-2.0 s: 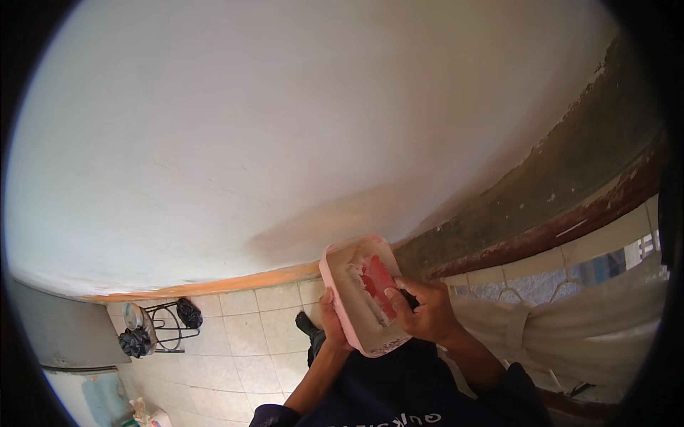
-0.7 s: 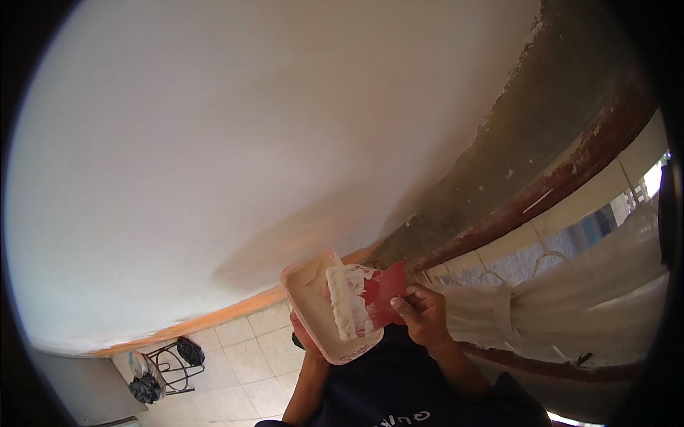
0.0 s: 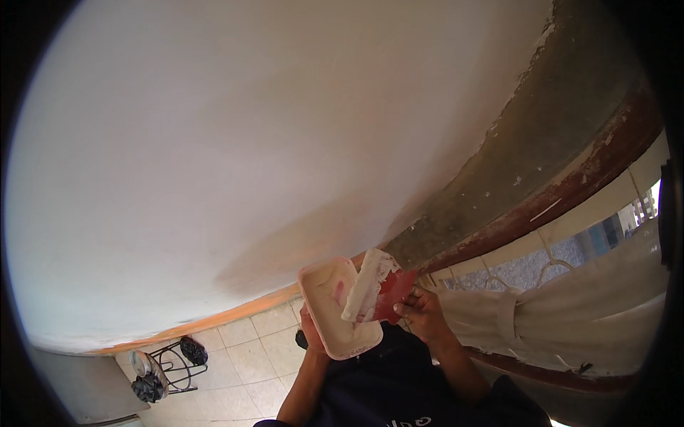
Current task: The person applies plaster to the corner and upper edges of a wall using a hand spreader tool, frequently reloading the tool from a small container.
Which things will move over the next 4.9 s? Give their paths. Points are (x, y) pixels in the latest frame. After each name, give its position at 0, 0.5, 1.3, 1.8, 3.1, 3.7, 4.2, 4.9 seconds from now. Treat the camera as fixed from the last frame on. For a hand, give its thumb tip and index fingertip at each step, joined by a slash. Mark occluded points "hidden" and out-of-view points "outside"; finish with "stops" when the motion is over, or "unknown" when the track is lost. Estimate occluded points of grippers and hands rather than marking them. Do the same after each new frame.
pink plaster container: (339, 309) (343, 304) (318, 319) (321, 320) (317, 326) stops
red plastic spreader: (382, 289) (383, 289) (401, 265) (398, 261) (414, 240) (398, 251) (400, 241) (413, 264)
left hand: (310, 295)/(335, 278) (331, 297)/(340, 274) (322, 312)/(326, 306) (315, 307)/(315, 302) (291, 327)/(305, 307) (312, 320)/(312, 312) (318, 317)/(312, 309) (328, 323)/(309, 312)
right hand: (395, 306)/(393, 292) (397, 305)/(394, 291) (404, 270)/(404, 268) (396, 263)/(398, 258) (416, 246)/(420, 242) (401, 250)/(403, 251) (400, 242)/(401, 241) (416, 271)/(421, 267)

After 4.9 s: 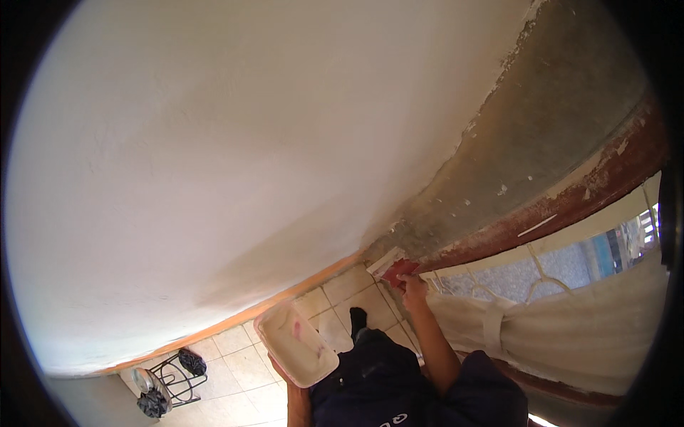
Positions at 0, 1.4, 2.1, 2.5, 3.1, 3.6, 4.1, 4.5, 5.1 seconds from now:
red plastic spreader: (395, 268) (392, 234) (386, 260) (383, 245) (398, 222) (451, 166) (392, 273) (382, 253) (379, 234)
left hand: (306, 338)/(287, 327) (304, 328)/(297, 324) (296, 336)/(275, 327) (287, 340)/(278, 323) (318, 331)/(299, 322) (278, 335)/(287, 317) (271, 340)/(281, 320) (286, 342)/(281, 324) (285, 345)/(280, 323)
right hand: (398, 275)/(404, 270) (395, 239)/(400, 233) (385, 256)/(389, 258) (382, 246)/(386, 245) (402, 219)/(403, 217) (476, 158)/(468, 156) (398, 280)/(400, 275) (381, 250)/(384, 254) (381, 233)/(383, 233)

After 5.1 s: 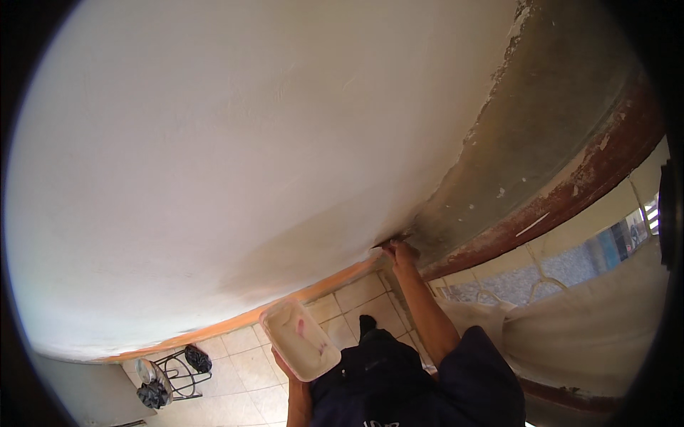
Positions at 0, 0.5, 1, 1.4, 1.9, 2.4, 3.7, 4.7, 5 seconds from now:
pink plaster container: (300, 339) (302, 334) (304, 336) (298, 344) (298, 346) (298, 342) (325, 325) (336, 323) (330, 323)
red plastic spreader: (390, 243) (415, 215) (480, 212) (392, 276) (396, 259) (394, 247) (367, 310) (348, 323) (355, 318)
left hand: (290, 342)/(287, 321) (286, 331)/(289, 312) (298, 331)/(293, 314) (299, 336)/(285, 321) (301, 333)/(277, 322) (301, 333)/(282, 319) (304, 313)/(320, 294) (299, 317)/(322, 298) (294, 316)/(315, 299)
right hand: (392, 242)/(394, 242) (425, 208)/(425, 211) (496, 243)/(492, 233) (395, 273)/(396, 271) (400, 248)/(395, 259) (394, 243)/(397, 243) (387, 315)/(391, 318) (363, 330)/(367, 326) (375, 325)/(378, 319)

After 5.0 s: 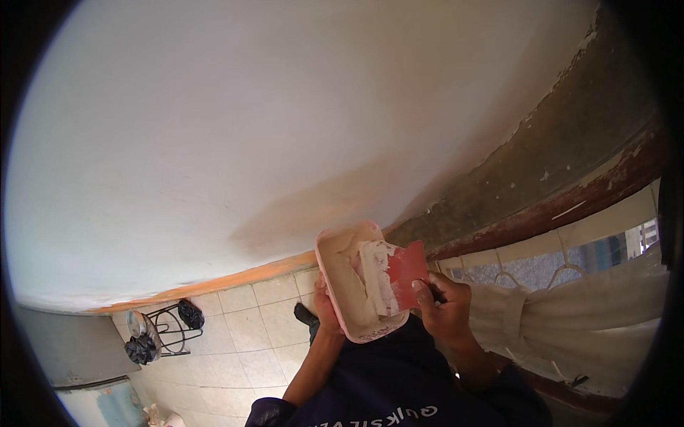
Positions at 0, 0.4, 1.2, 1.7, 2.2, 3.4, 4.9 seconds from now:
pink plaster container: (360, 283) (359, 284) (365, 292) (362, 291) (355, 286) (270, 301) (324, 286)
red plastic spreader: (394, 278) (409, 273) (374, 273) (391, 286) (403, 278) (394, 233) (407, 226)
left hand: (323, 272)/(348, 255) (320, 272)/(349, 253) (325, 282)/(354, 262) (323, 281)/(349, 264) (323, 277)/(346, 255) (242, 296)/(261, 271) (298, 279)/(304, 257)
right hand: (416, 286)/(417, 280) (431, 284)/(428, 284) (383, 289)/(386, 278) (419, 284)/(417, 285) (419, 294)/(418, 287) (393, 235)/(394, 235) (405, 229)/(408, 227)

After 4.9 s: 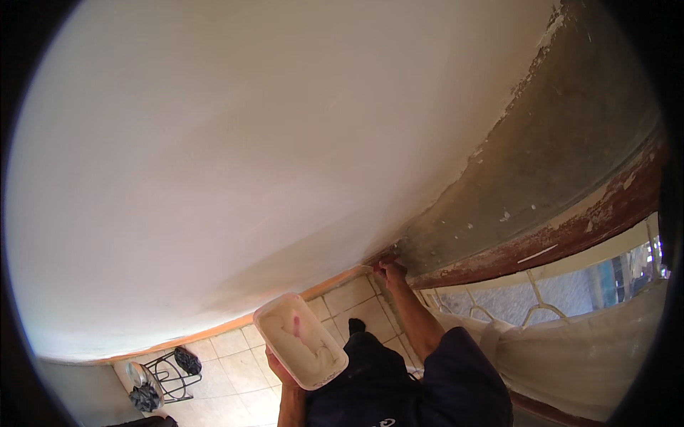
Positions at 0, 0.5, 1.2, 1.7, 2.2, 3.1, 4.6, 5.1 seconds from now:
red plastic spreader: (382, 258) (389, 255) (419, 227) (464, 235) (400, 269) (383, 260) (415, 225) (465, 225)
left hand: (274, 338)/(277, 314) (273, 338)/(283, 319) (278, 343)/(289, 316) (294, 335)/(291, 326) (283, 344)/(288, 325) unknown
right hand: (379, 262)/(382, 259) (384, 257)/(389, 252) (424, 225)/(422, 225) (474, 263)/(475, 255) (405, 278)/(408, 274) (384, 262)/(388, 262) (423, 223)/(421, 221) (474, 262)/(473, 251)

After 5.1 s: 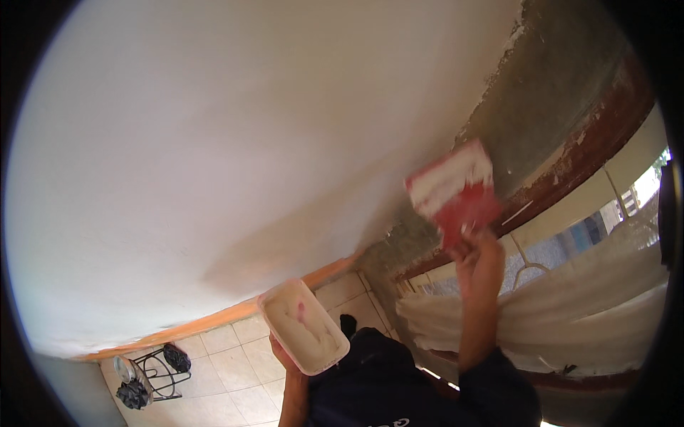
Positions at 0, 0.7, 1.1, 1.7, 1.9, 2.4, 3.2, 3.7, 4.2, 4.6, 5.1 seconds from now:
pink plaster container: (303, 327) (302, 336) (297, 334) (301, 326) (301, 324) (301, 324) (320, 316) (331, 316) (325, 315) stops
red plastic spreader: (456, 196) (376, 265) (375, 252) (382, 236) (388, 226) (408, 201) (371, 300) (348, 293) (344, 308) (355, 309) (363, 298)
left hand: (278, 324)/(287, 305) (278, 336)/(280, 313) (278, 333)/(274, 313) (297, 313)/(284, 308) (287, 316)/(283, 305) (291, 315)/(286, 305) (291, 307)/(305, 289) (293, 316)/(313, 290) (286, 316)/(308, 295) (287, 315)/(308, 291) (287, 310)/(305, 288)
right hand: (465, 230)/(464, 221) (377, 259)/(375, 262) (373, 250)/(375, 252) (386, 233)/(386, 235) (397, 221)/(396, 224) (425, 193)/(420, 195) (399, 302)/(393, 298) (362, 304)/(361, 293) (366, 313)/(366, 305) (378, 305)/(375, 303) (386, 296)/(378, 302)

